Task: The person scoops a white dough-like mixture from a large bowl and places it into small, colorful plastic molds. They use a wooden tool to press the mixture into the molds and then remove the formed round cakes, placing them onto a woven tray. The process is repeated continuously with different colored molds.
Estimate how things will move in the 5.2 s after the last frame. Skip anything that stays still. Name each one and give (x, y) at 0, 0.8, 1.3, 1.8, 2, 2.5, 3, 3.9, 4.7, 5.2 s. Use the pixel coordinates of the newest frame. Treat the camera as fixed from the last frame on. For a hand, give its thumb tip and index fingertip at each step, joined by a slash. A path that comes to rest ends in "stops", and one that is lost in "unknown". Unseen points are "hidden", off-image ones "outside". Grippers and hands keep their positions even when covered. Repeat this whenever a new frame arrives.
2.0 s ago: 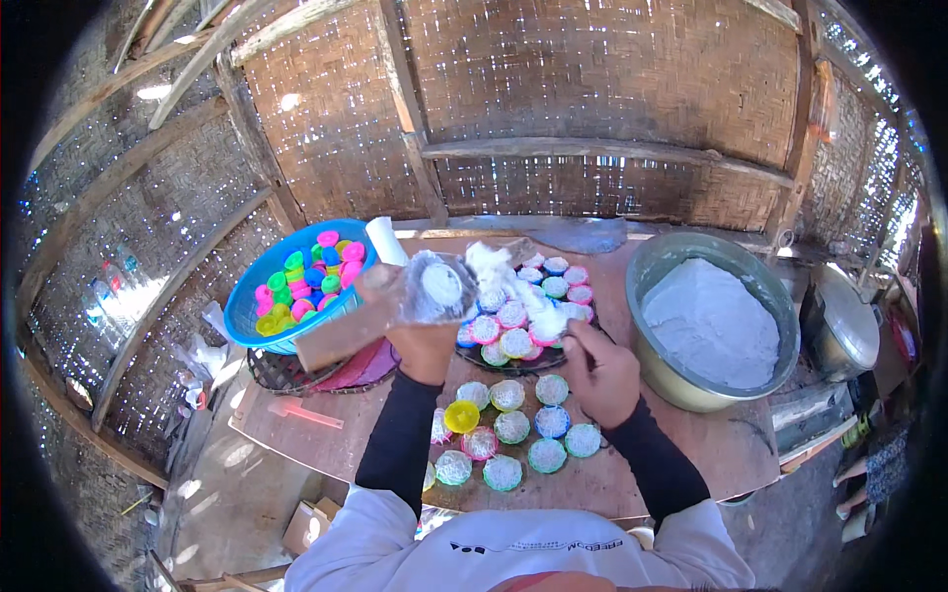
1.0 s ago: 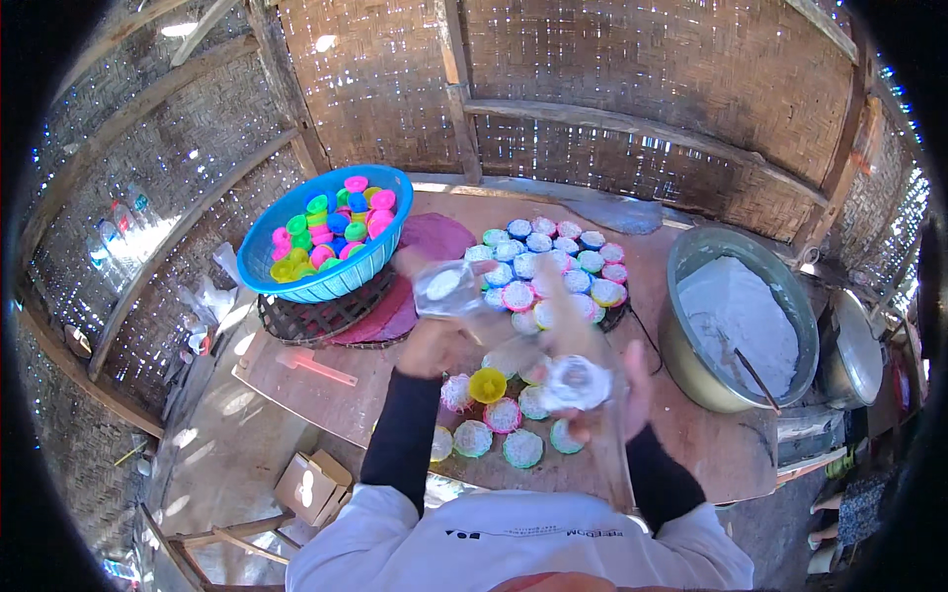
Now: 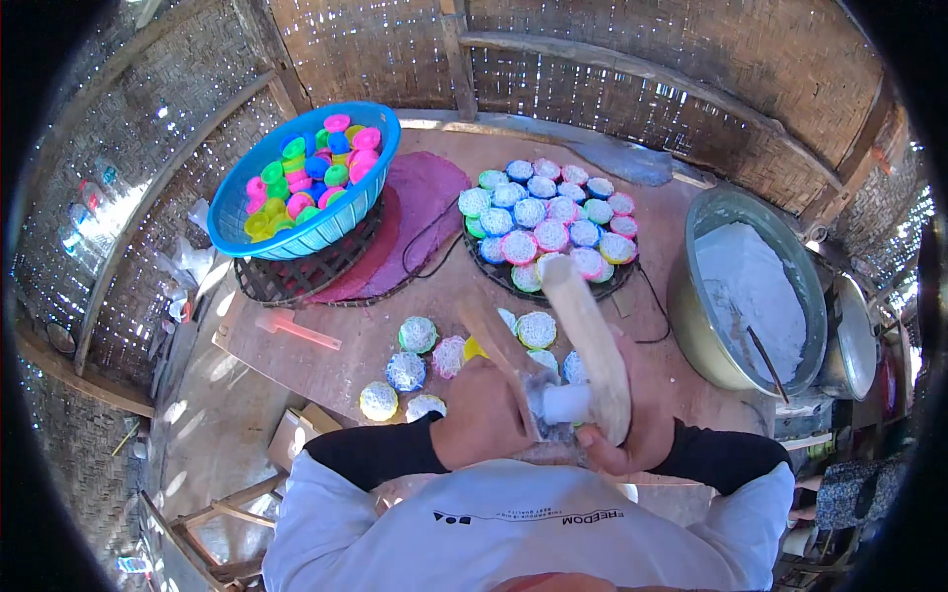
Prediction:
wooden dough press: (560, 370) (540, 342) (507, 263) (492, 290) (481, 298) (485, 302) (483, 317) (506, 303) (547, 245) (431, 284)
left hand: (554, 425)/(551, 385) (547, 389)/(540, 346) (336, 203)/(401, 130) (354, 232)/(388, 218) (356, 236)/(385, 225) (365, 246)/(388, 245) (363, 256)/(384, 251) (446, 277)/(470, 261) (477, 341)/(480, 326) (449, 318)/(432, 277)
right hand: (580, 435)/(612, 333) (559, 403)/(564, 307) (602, 301)/(563, 323) (555, 297)/(554, 325) (538, 311)/(560, 352) (534, 309)/(569, 340) (534, 330)/(577, 349) (565, 344)/(572, 356) (597, 300)/(591, 323) (532, 301)/(506, 339)

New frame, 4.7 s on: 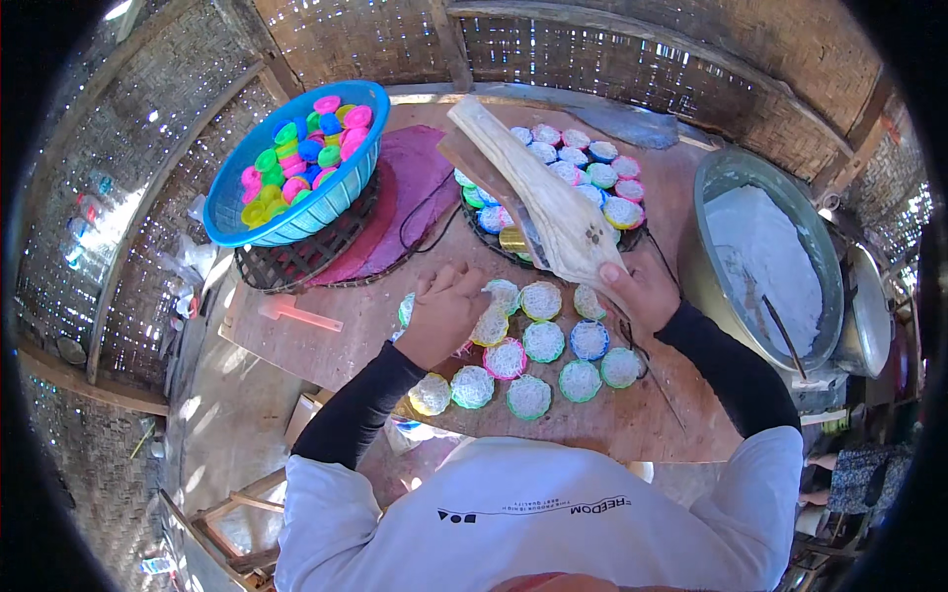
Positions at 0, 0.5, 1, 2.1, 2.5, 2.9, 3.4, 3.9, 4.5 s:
wooden dough press: (545, 210) (426, 257) (318, 302) (411, 274) (475, 290) (477, 296) (490, 279) (511, 224) (268, 323)
left hand: (479, 314)/(481, 298) (445, 291)/(426, 250) (333, 308)/(315, 289) (462, 321)/(434, 252) (322, 233)/(347, 258) (338, 251)/(354, 276) (469, 316)/(475, 283) (459, 328)/(462, 309) (290, 325)/(277, 315)
right hand: (600, 267)/(596, 291) (529, 269)/(503, 311) (526, 330)/(488, 316) (509, 360)/(496, 337) (532, 287)/(577, 327) (525, 301)/(588, 324) (567, 299)/(595, 325) (576, 262)/(592, 295) (500, 335)/(474, 278)

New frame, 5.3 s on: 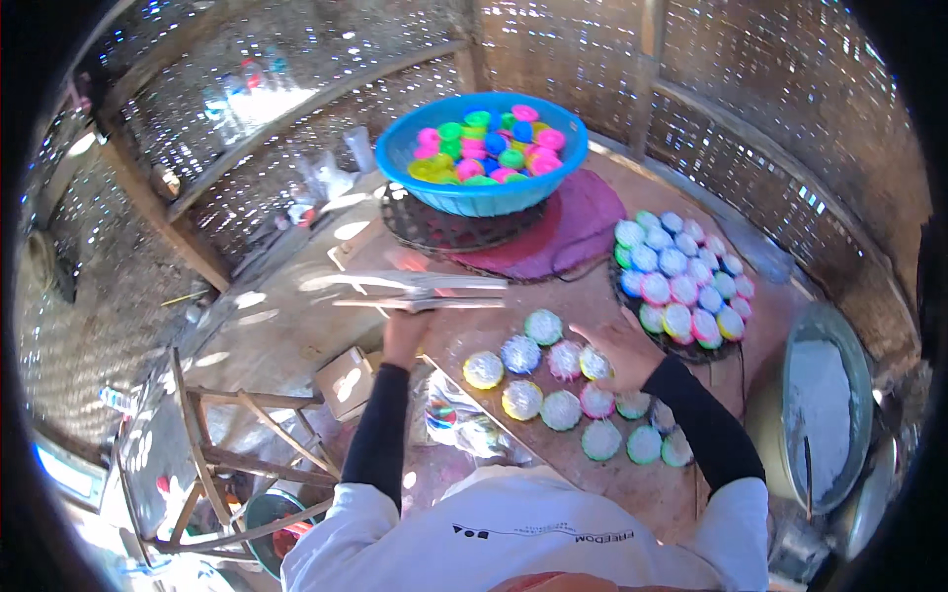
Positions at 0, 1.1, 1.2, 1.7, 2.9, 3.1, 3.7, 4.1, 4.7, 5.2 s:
wooden dough press: (415, 292) (469, 275) stops
yellow plastic mold: (595, 361) (589, 351) (596, 352) (692, 231) (645, 216) stops
green plastic mold: (615, 347) (615, 347) (615, 347) (615, 347) (615, 347) (615, 347) (638, 286) (667, 222) stops
left hand: (435, 312)/(425, 297) (467, 307)/(461, 305) (493, 320)/(478, 309) (486, 301)/(478, 267) (523, 307)/(524, 300) (547, 300)/(551, 291) (533, 320)/(538, 302) (514, 315)/(516, 296) (540, 338)/(555, 302) (542, 355)/(555, 315)
right hand: (599, 383)/(579, 326) (600, 375)/(578, 322) (601, 375)/(581, 320) (683, 248)/(695, 208) (622, 284)/(622, 284) (619, 336)/(620, 330) (628, 315)/(627, 279) (660, 232)/(674, 216) (559, 376)/(568, 328) (556, 385)/(566, 341)

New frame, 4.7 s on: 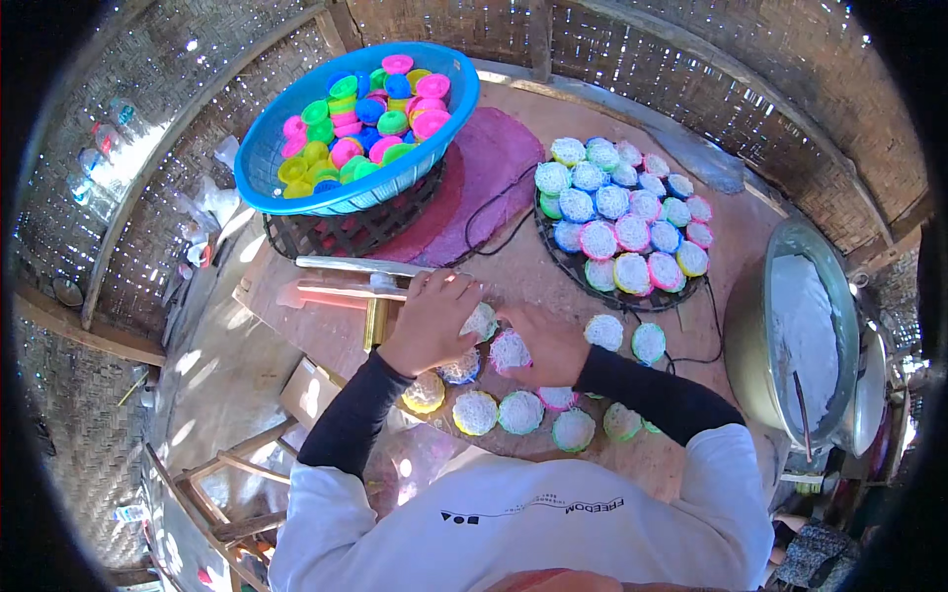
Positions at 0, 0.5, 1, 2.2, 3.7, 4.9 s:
pink plastic mold: (510, 352) (509, 351) (608, 197) (626, 177) stops
green plastic mold: (478, 321) (484, 324) (486, 328) (517, 305) (673, 184) (680, 200)
green plastic mold: (649, 342) (649, 342) (649, 342) (649, 342) (649, 342) (701, 219)
left hand: (474, 336)/(480, 289) (484, 348)/(485, 299) (480, 343)/(483, 302) (511, 329)/(516, 265) (481, 361)/(493, 316) (566, 335)/(603, 311)
right hand: (509, 370)/(504, 313) (509, 375)/(506, 324) (595, 216)/(611, 171) (578, 215)/(577, 220) (669, 194)/(675, 195) (690, 235)/(715, 203)

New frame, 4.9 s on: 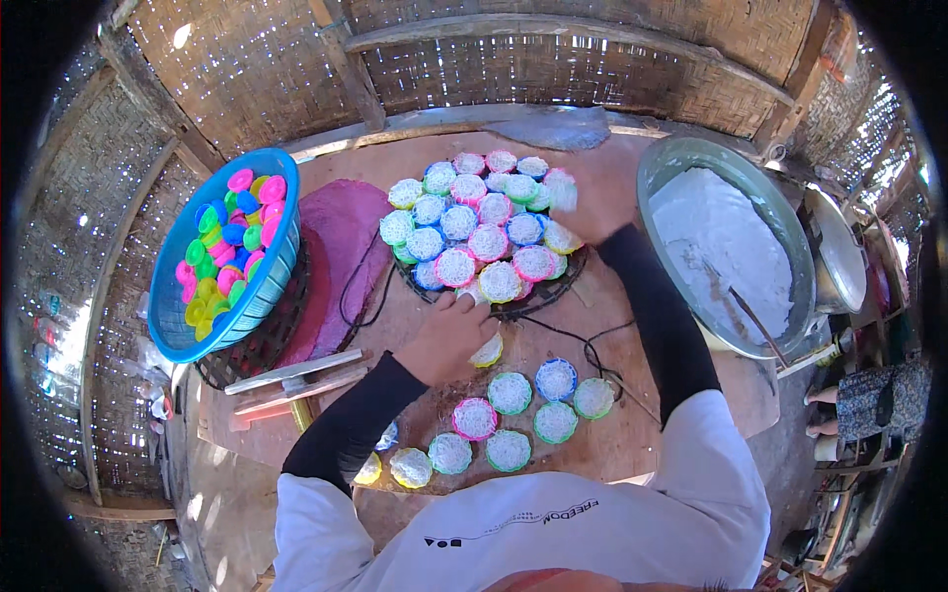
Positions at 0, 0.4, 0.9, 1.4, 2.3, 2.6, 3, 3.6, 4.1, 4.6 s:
yellow plastic mold: (486, 349) (487, 304) (489, 250) (500, 148) (475, 166) (492, 172) stops
blue plastic mold: (555, 379) (555, 379) (555, 379) (555, 379) (555, 379) (551, 375) (545, 379) (524, 139) hidden hidden
green plastic mold: (510, 392) (510, 392) (510, 392) (510, 392) (510, 392) (516, 394) (519, 391) (456, 195) (450, 137) (440, 129)
left hand: (468, 364)/(491, 329) (470, 333)/(486, 277) (482, 274)/(486, 223) (462, 265)/(446, 200) (456, 372)/(446, 327) (516, 420)/(509, 362) (511, 418)/(503, 372) (461, 227)/(433, 194) (455, 167)/(429, 141) (451, 162)/(419, 125)
right hand: (557, 213)/(571, 168) (544, 206)/(557, 170) (503, 230)/(489, 233) (511, 148)/(504, 142) (491, 163)/(491, 160) (540, 384)/(536, 342) (543, 398)/(547, 358) (522, 152)/(529, 130) (493, 149)/(502, 130) (450, 135)/(447, 143)

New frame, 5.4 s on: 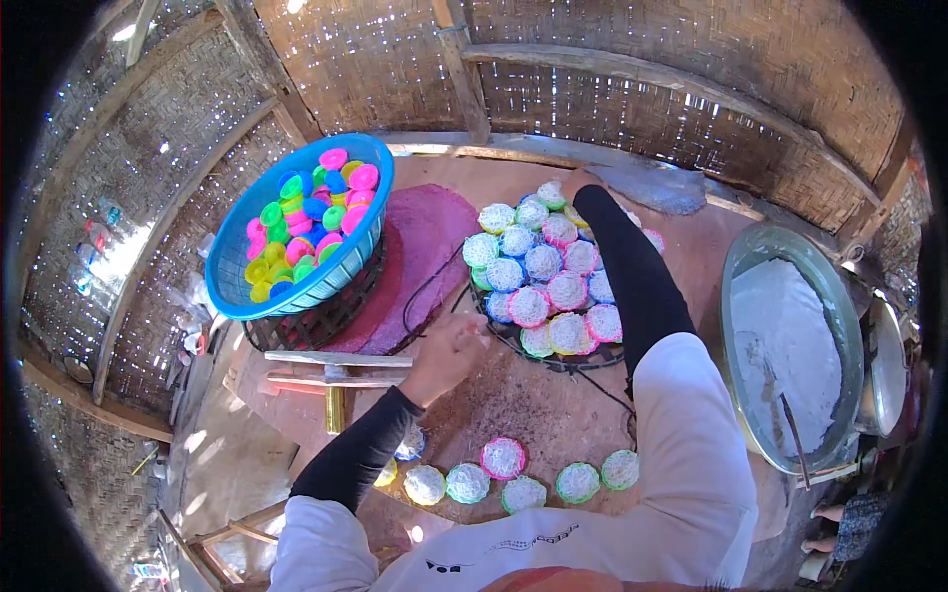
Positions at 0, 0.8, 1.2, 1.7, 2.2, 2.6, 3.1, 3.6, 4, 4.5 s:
woven tray of filled molds: (551, 277) (551, 277) (551, 277) (551, 277) (566, 305) (558, 327) (558, 339) (558, 330) stops
green plastic mold: (552, 194) (601, 250) stops
green plastic mold: (621, 469) (621, 469) (621, 469) (621, 469) (621, 469) (621, 469) (621, 469) (623, 467) (655, 342) (652, 339)
green plastic mold: (578, 482) (578, 482) (578, 482) (578, 482) (578, 482) (578, 482) (578, 482) (582, 481) (583, 485) (627, 395)
left hand: (484, 343)/(481, 321) (491, 339)/(484, 324) (587, 391)/(589, 378) (569, 392)/(569, 383) (549, 401)/(551, 394) (500, 416)/(507, 409) (497, 422)/(506, 412) (556, 501)/(592, 456) (563, 498)/(592, 461) (611, 418)/(622, 367)
right hand: (566, 179)/(575, 184) (668, 317)/(673, 321) (651, 326)/(661, 327) (614, 367)/(625, 383) (607, 383)/(619, 394) (651, 415)/(653, 414) (629, 484)/(648, 447) (613, 486)/(640, 427) (639, 358)/(678, 307) (653, 369)/(643, 367)

